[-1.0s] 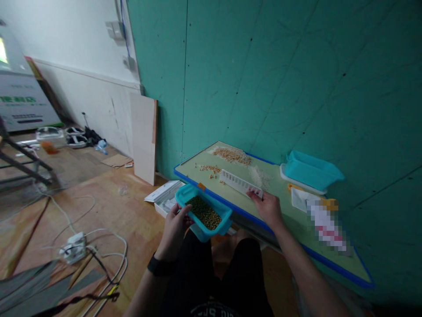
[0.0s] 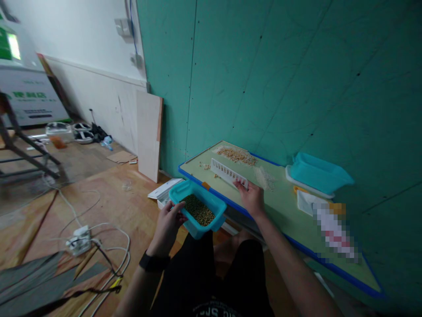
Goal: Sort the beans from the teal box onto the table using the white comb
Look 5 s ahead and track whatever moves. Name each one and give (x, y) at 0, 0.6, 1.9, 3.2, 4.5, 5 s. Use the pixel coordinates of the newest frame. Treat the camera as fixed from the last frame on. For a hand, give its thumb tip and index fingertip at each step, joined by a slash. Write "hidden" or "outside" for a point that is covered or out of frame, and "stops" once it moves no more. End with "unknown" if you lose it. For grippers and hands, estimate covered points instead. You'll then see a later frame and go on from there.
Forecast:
teal box with beans: (197, 210) (186, 203) (199, 208) (205, 209) hidden (214, 217)
white slotted comb: (229, 174) (227, 176) (237, 174) (260, 173) stops
left hand: (188, 202)/(180, 205) (175, 197)/(170, 199) (188, 200)/(179, 205) (197, 205)/(189, 209) unknown
right hand: (235, 181)/(234, 183) (233, 181)/(232, 183) (242, 179)/(243, 183) (266, 175)/(266, 180) (266, 176)/(266, 180) (264, 178)/(264, 180)

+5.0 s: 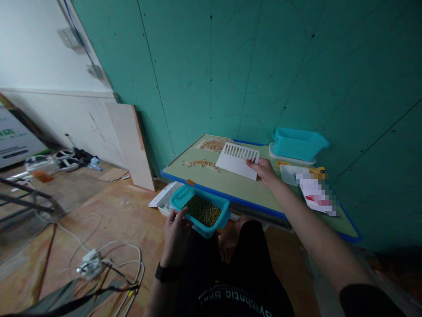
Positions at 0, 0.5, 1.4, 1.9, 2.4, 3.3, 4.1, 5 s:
white slotted comb: (238, 160) (235, 164) (226, 166) (217, 172) (230, 160) (233, 161) (230, 163) (232, 167)
right hand: (244, 162)/(246, 164) (241, 163)/(244, 165) (234, 167)/(237, 170) (224, 175)/(226, 176) (235, 163)/(236, 162) (238, 162)/(241, 162) (237, 165)/(239, 165) (239, 168)/(241, 167)

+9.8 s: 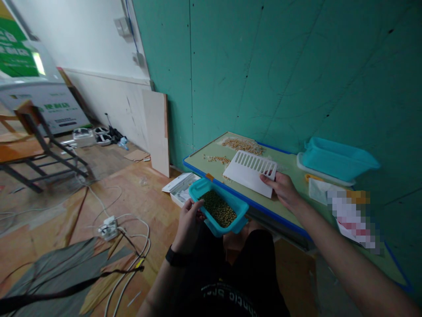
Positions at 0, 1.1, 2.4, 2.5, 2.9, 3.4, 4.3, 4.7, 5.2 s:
teal box with beans: (218, 208) (217, 207) (211, 203) (212, 203) (211, 202) (213, 205) stops
white slotted comb: (251, 173) (246, 173) (243, 170) (242, 169) (238, 174) (212, 183) (235, 178) (240, 169) (250, 160)
right hand: (260, 176)/(260, 175) (255, 176)/(254, 174) (248, 172)/(251, 173) (247, 172)/(250, 173) (244, 176)/(246, 177) (229, 197)/(221, 189) (253, 196)/(245, 187) (249, 181)/(248, 179) (257, 171)/(257, 172)

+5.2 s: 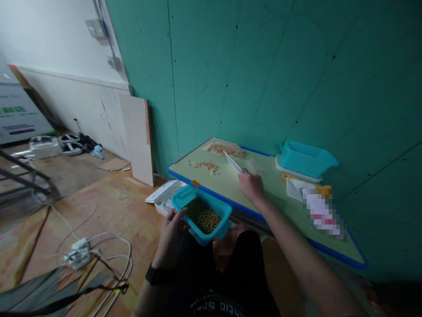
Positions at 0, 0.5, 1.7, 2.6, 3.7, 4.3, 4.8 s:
teal box with beans: (201, 215) (202, 216) (204, 216) (202, 216) hidden (183, 203) (179, 200)
white slotted comb: (233, 164) (252, 163) (254, 164) (219, 159) (217, 164) (213, 162) (207, 165)
right hand: (241, 175)/(241, 176) (257, 171)/(257, 173) (255, 169)/(256, 170) (225, 161)/(228, 160) (223, 164)/(226, 163) (217, 163)/(222, 162) (211, 169)/(215, 167)

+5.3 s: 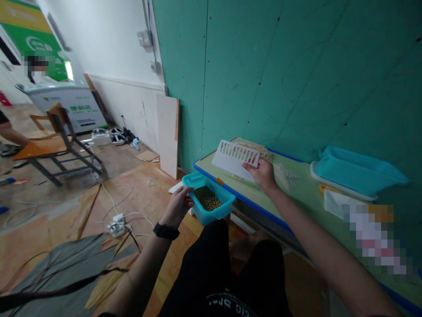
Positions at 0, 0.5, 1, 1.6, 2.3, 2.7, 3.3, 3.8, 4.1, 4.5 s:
teal box with beans: (208, 198) (224, 216) stops
white slotted comb: (235, 159) (247, 165) (243, 167) (242, 171) (243, 181) (224, 186) (227, 176) (237, 177) (244, 177) (274, 168)
left hand: (196, 188)/(189, 191) (211, 205)/(204, 209) unknown
right hand: (242, 165)/(245, 163) (253, 167)/(256, 166) (250, 170)/(252, 168) (250, 173)/(251, 172) (250, 187)/(253, 187) (242, 198)/(233, 191) (231, 192)/(227, 184) (246, 193)/(241, 189) (255, 193)/(250, 190) (282, 183)/(282, 180)

